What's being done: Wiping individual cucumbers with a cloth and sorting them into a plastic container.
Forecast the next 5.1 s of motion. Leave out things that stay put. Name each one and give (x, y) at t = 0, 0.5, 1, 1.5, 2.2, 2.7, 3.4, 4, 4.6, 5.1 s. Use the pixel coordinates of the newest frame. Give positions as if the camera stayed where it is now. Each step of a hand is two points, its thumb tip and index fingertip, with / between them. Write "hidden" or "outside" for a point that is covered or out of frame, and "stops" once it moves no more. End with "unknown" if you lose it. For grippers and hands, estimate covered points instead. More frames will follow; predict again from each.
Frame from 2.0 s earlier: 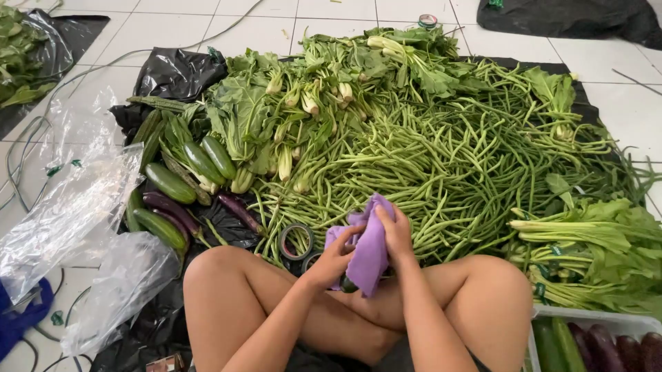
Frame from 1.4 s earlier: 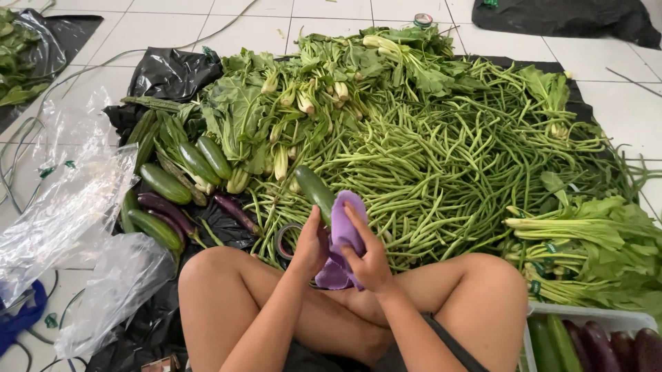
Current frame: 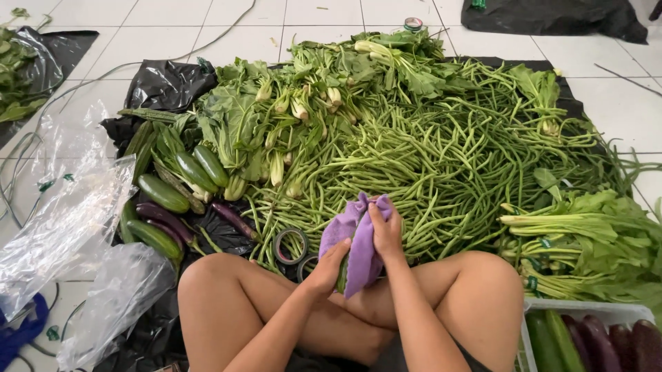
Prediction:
purple cloth: (358, 240) (342, 254) (366, 257) (342, 248) (336, 251) (363, 251) (353, 270) stops
dark green cucumber: (343, 271) (335, 213) (342, 235) (331, 209) (350, 208) (351, 263) (332, 229) (462, 228) outside (641, 362)
left hand: (358, 237)/(362, 236) (347, 240)/(355, 244) (339, 235)/(347, 219) (335, 219)/(336, 219) (358, 236)/(362, 239) (350, 241)/(358, 257) (318, 226)/(323, 219) (352, 246)/(363, 253) (355, 266)/(360, 267) (356, 266)/(360, 269)
right hand: (368, 207)/(369, 203) (331, 265)/(316, 239) (391, 206)/(386, 209) (341, 244)/(327, 227) (333, 251)/(329, 217) (388, 199)/(367, 219) (351, 233)/(339, 226) (440, 211)/(424, 206) (572, 333)/(598, 320) (544, 354)/(559, 340)

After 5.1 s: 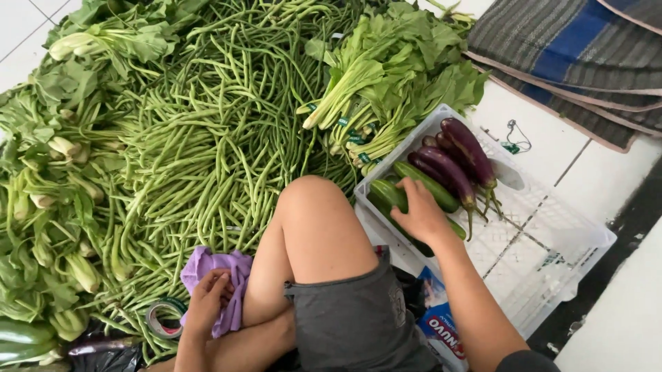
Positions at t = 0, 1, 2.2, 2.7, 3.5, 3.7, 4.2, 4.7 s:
purple cloth: (219, 284) (215, 293) (192, 285) (178, 273) (191, 285) (184, 290) stops
dark green cucumber: (401, 205) (330, 291) stops
green cucumber: (25, 332) (25, 332) (25, 332) (25, 332) (25, 332) (25, 332) (25, 332) (10, 329)
left hand: (224, 277)/(232, 274) (189, 300)/(167, 291) (199, 290)/(192, 287) (190, 309)/(180, 299) (14, 360)/(21, 366) (36, 328)/(11, 345) (41, 326)/(4, 342) (48, 329)/(20, 340)
right hand: (396, 211)/(400, 187) (379, 161)/(380, 154) (172, 280)/(184, 262) (175, 263)/(191, 244) (186, 262)/(193, 242) (183, 265)/(188, 244) (183, 246)/(182, 245) (188, 246)/(186, 249)

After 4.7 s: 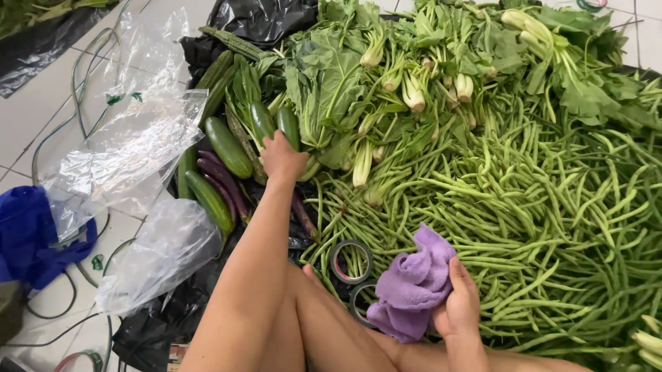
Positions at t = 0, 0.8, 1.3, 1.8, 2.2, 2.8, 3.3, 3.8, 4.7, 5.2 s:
purple cloth: (412, 284) (419, 287) (420, 351) (428, 306) (438, 321) (452, 308) (439, 307) (431, 313) (428, 308) (426, 298)
green cucumber: (289, 128) (346, 214) (406, 253) (434, 289) (426, 305) (415, 327) (398, 329) (410, 341) (391, 316) (425, 340)
left hand: (301, 157)/(283, 141) (338, 247)/(356, 218) (396, 247)/(414, 261) (431, 297)/(428, 279) (447, 308)/(428, 289) (416, 288)/(432, 289) (409, 285)/(417, 286) (440, 301)/(428, 322) (409, 279)/(412, 285) (445, 363)/(446, 315)
right hand: (456, 263)/(445, 256) (472, 274)/(468, 261) outside/(424, 314) (420, 290)/(451, 265) (482, 279)/(483, 280) (457, 290)/(485, 259) (433, 294)/(438, 263) (485, 276)/(460, 278) (440, 284)/(446, 254) (476, 274)/(458, 278)

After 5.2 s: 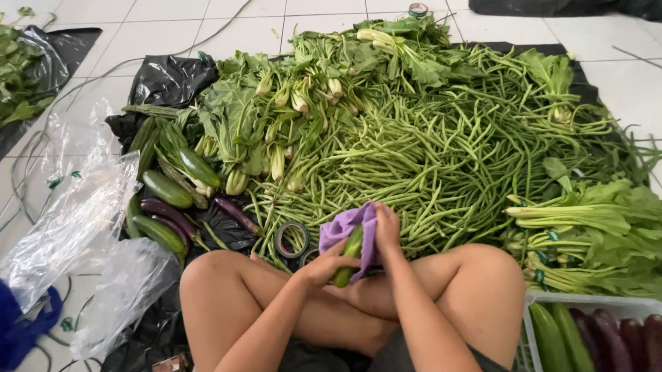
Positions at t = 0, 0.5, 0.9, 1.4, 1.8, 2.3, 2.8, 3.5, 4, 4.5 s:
purple cloth: (350, 236) (349, 250) (341, 234) (341, 235) (353, 241) (356, 239) (342, 238) (356, 236) (339, 250) (359, 246)
green cucumber: (349, 255) (325, 210) (337, 272) (342, 273) (345, 275) (337, 274) (331, 249) (344, 269) (345, 241) (346, 214)
left hand: (364, 263)/(363, 238) (333, 218)/(326, 205) (330, 209)/(333, 214) (344, 223)/(350, 235) (362, 228)/(366, 238) (354, 235)/(360, 234) (328, 214)/(340, 229) (362, 233)/(361, 242) (338, 232)/(343, 221) (342, 238)/(346, 217)
right hand: (376, 205)/(366, 213) (372, 208)/(361, 210) (339, 225)/(336, 199) (337, 235)/(340, 201) (373, 200)/(358, 212) (387, 202)/(373, 211) (340, 241)/(334, 213) (382, 198)/(367, 207) (336, 238)/(333, 212) (380, 200)/(381, 198)

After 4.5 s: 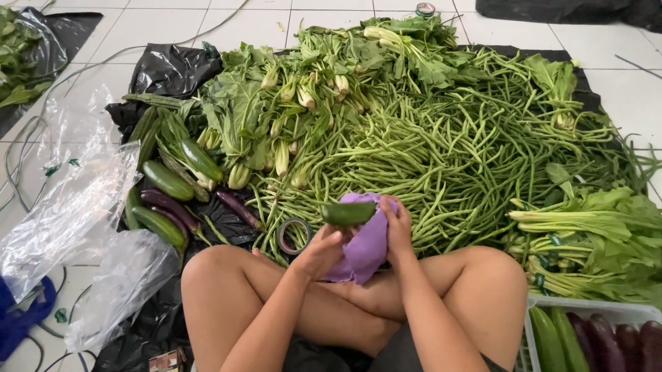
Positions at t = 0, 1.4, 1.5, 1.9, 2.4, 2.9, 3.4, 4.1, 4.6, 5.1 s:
purple cloth: (360, 244) (361, 240) (354, 244) (337, 249) (342, 232) (346, 235) (362, 236) (357, 232) (362, 237) (347, 241)
green cucumber: (349, 213) (351, 264) (351, 244) (329, 274) (331, 270) (334, 266) (338, 264) (343, 262) stops
left hand: (344, 236)/(348, 215) (357, 228)/(362, 248) (351, 221)/(360, 237) (348, 218)/(357, 236) (349, 226)/(359, 233) (350, 226)/(356, 230) (359, 240)/(356, 241) (346, 228)/(354, 231) (350, 234)/(349, 251) (330, 229)/(340, 227)
right hand: (381, 199)/(382, 197) (393, 204)/(380, 208) (359, 210)/(361, 201) (330, 235)/(334, 206) (339, 228)/(345, 197) (344, 227)/(354, 198) (388, 216)/(386, 207) (352, 220)/(372, 199) (388, 210)/(386, 205) (337, 239)/(347, 202)

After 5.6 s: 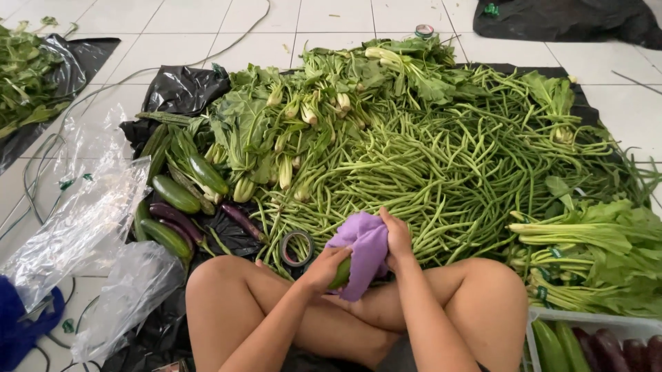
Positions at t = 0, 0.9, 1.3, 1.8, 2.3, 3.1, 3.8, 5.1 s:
purple cloth: (362, 250) (364, 250) (336, 250) (347, 248) (354, 246) (370, 235) (352, 259) (329, 245)
green cucumber: (341, 272) (340, 239) (318, 250) (337, 269) (345, 268) (361, 253) (335, 258) hidden
left hand: (351, 247)/(357, 261) (334, 246)/(339, 221) (315, 221)/(327, 231) (338, 230)/(347, 238) (351, 238)/(358, 243) (358, 243)/(359, 246) (336, 237)/(341, 246) (315, 213)/(328, 228)
right hand: (382, 210)/(377, 221) (400, 211)/(384, 215) (339, 249)/(331, 228) (350, 233)/(362, 206) (358, 223)/(371, 202) (399, 212)/(392, 213) (337, 245)/(341, 217) (316, 267)/(315, 231)

